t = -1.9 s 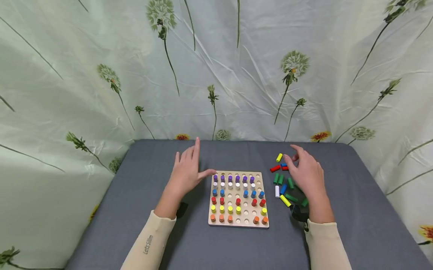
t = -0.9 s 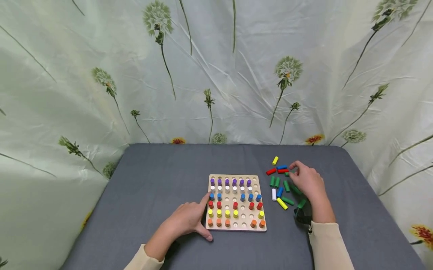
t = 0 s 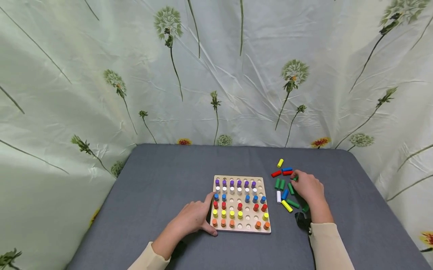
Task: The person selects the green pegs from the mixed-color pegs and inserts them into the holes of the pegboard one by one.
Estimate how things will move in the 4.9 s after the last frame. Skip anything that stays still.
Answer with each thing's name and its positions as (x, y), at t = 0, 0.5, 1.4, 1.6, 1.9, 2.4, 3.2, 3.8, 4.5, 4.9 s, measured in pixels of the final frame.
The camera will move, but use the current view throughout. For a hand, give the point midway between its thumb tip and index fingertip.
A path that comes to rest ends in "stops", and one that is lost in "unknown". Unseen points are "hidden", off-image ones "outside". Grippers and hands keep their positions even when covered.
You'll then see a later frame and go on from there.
green peg: (294, 178) (295, 171) (248, 158) (236, 158) (224, 162) (219, 171) (218, 175) stops
right hand: (291, 182) (292, 173) (245, 160) (233, 160) (220, 164) (215, 172) (215, 177) (215, 178) (229, 164) (254, 162)

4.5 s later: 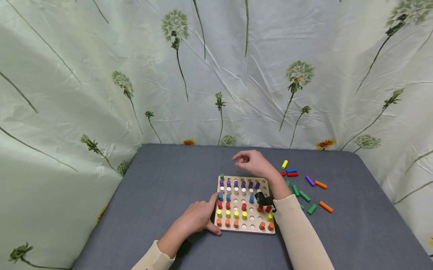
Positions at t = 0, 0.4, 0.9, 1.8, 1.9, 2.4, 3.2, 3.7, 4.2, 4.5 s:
green peg: (305, 197) (305, 197) (305, 197) (305, 197) (305, 197) (304, 192) (292, 173) (262, 165) (241, 165) (236, 167)
right hand: (233, 164) (258, 163) (293, 174) (306, 193) (305, 195) (305, 195) (291, 176) (262, 168) (239, 168) (234, 170)

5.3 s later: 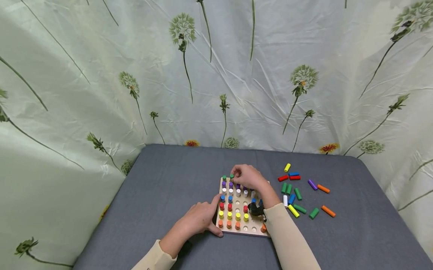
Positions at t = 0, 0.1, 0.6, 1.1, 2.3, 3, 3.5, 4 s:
right hand: (230, 179) (230, 180) (230, 180) (232, 176) (284, 173) (302, 188) (301, 192) (299, 194)

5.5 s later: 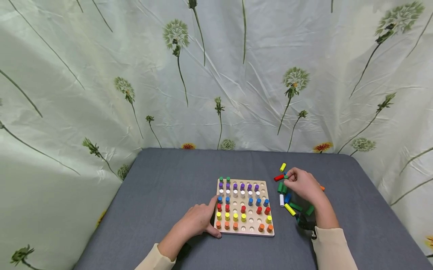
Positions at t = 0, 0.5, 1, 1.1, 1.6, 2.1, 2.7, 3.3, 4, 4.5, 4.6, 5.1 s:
green peg: (286, 177) (273, 170) (258, 167) (255, 167) (244, 170) (237, 175) (235, 178) stops
right hand: (286, 181) (274, 172) (257, 169) (254, 170) (243, 173) (236, 177) (234, 181) (234, 182) (236, 178) (245, 172) (248, 172) (261, 172)

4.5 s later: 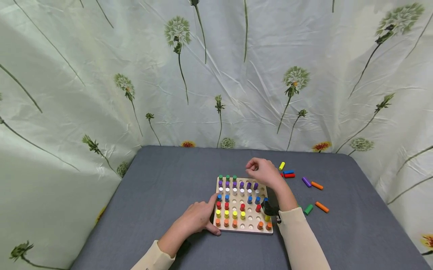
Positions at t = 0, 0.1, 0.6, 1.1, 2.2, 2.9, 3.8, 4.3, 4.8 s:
green peg: (284, 186) (284, 186) (284, 186) (284, 186) (284, 186) (282, 186) (279, 177) (270, 173) (257, 171)
right hand: (245, 171) (248, 170) (260, 171) (271, 174) (289, 187) (283, 188) (278, 180) (270, 175) (256, 174)

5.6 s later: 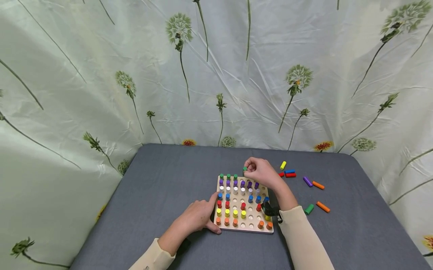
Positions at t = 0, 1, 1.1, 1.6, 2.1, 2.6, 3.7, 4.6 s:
right hand: (244, 172) (242, 176) (242, 177) (242, 177) (243, 179) (242, 179) (272, 172) (309, 187)

